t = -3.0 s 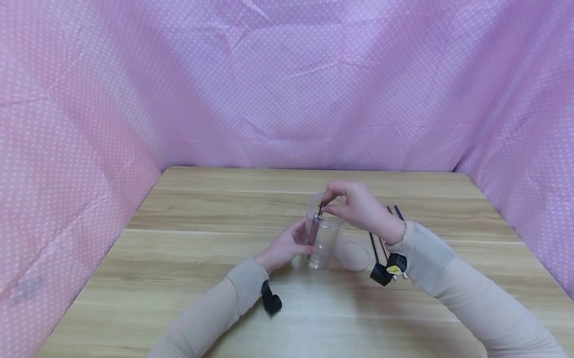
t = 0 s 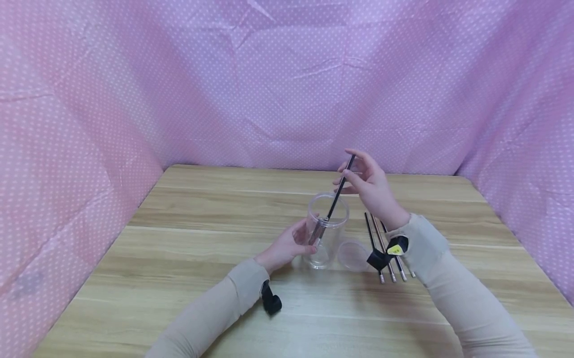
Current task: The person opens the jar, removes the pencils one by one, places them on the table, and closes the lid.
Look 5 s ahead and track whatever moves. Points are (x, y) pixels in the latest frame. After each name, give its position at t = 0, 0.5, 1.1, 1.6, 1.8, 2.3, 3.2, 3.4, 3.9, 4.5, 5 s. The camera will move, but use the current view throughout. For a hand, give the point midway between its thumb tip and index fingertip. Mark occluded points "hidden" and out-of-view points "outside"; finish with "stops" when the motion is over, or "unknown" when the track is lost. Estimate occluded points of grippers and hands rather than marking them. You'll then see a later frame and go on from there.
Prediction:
black striped pencil: (336, 198) (318, 168) (334, 165) (371, 203) (385, 217) (412, 233) (420, 239) (420, 239) (416, 240) stops
right hand: (343, 160) (360, 145) (370, 148) (384, 169) (386, 180) (401, 197) (407, 212) (406, 213) stops

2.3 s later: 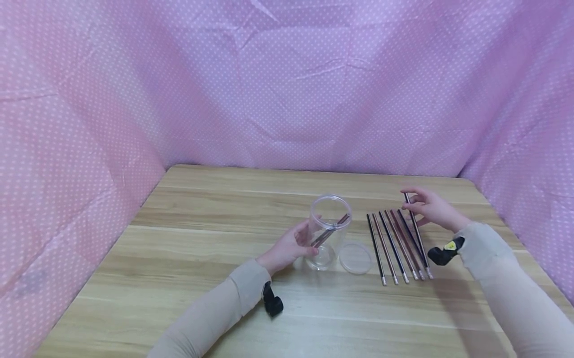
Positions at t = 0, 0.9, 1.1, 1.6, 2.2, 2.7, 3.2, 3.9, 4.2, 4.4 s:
black striped pencil: (417, 234) (424, 240) (424, 240) (420, 241) (420, 242) (418, 242) (420, 249) stops
right hand: (404, 198) (410, 213) (408, 214) (407, 215) (405, 215) (405, 213) (407, 206) (369, 204) (362, 205) (360, 208)

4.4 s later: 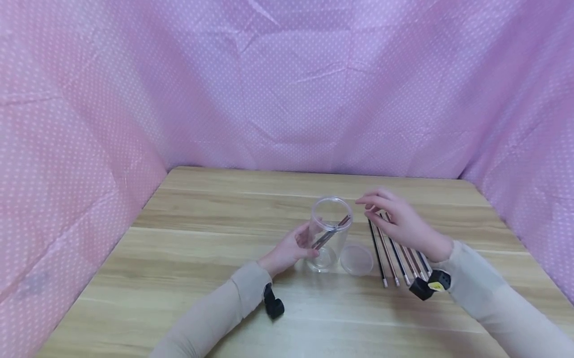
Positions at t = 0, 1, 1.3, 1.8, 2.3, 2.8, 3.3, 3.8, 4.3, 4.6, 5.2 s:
red striped pencil: (330, 233) (330, 233) (330, 233) (329, 233) (325, 231) (323, 232) (319, 229) (316, 218) (320, 201) (327, 198) (338, 194)
left hand: (319, 237) (319, 238) (320, 239) (320, 239) (321, 241) (322, 242) (319, 238) (313, 229) (313, 226) (313, 227) (314, 233)
right hand: (362, 210) (352, 220) (352, 220) (345, 221) (337, 215) (333, 215) (327, 210) (319, 195) (330, 170) (341, 160) (361, 150)

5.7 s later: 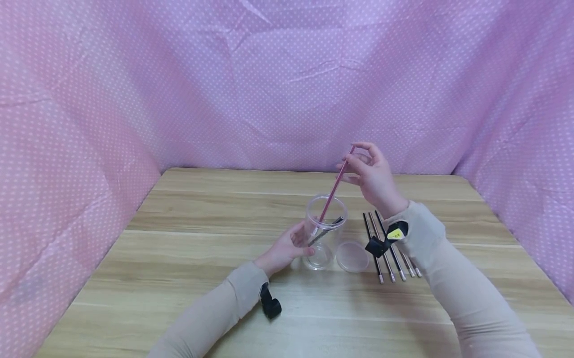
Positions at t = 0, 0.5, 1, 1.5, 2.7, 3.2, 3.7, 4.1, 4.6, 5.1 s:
red striped pencil: (334, 191) (334, 186) (345, 170) (357, 199) (427, 227) (430, 233) (423, 236) (423, 236) (422, 238) (419, 242)
right hand: (349, 150) (344, 152) (368, 142) (365, 168) (411, 198) (416, 206) (409, 212) (408, 213) (408, 214) (410, 206)

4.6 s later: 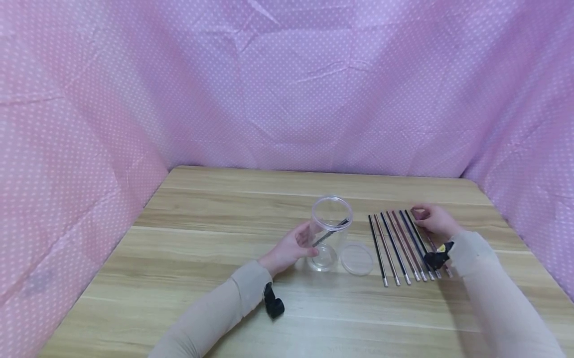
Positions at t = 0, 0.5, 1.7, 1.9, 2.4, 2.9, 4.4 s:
right hand: (416, 217) (418, 210) (361, 207) (357, 209) (350, 216) (349, 225) (339, 221)

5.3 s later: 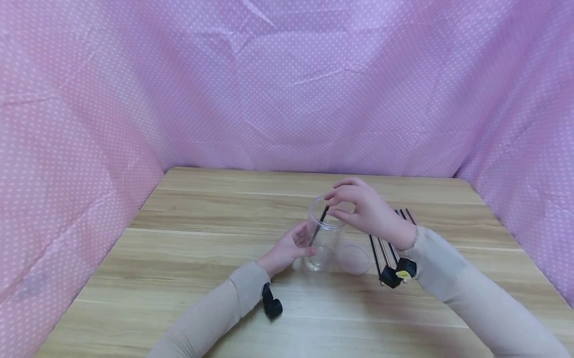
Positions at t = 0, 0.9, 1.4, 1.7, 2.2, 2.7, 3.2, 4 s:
dark blue striped pencil: (318, 228) (315, 225) (327, 208) (331, 197) (334, 191) (332, 191) (330, 190) (372, 160)
right hand: (330, 212) (320, 205) (329, 179) (339, 153) (343, 145) (335, 150) (331, 154) (379, 119)

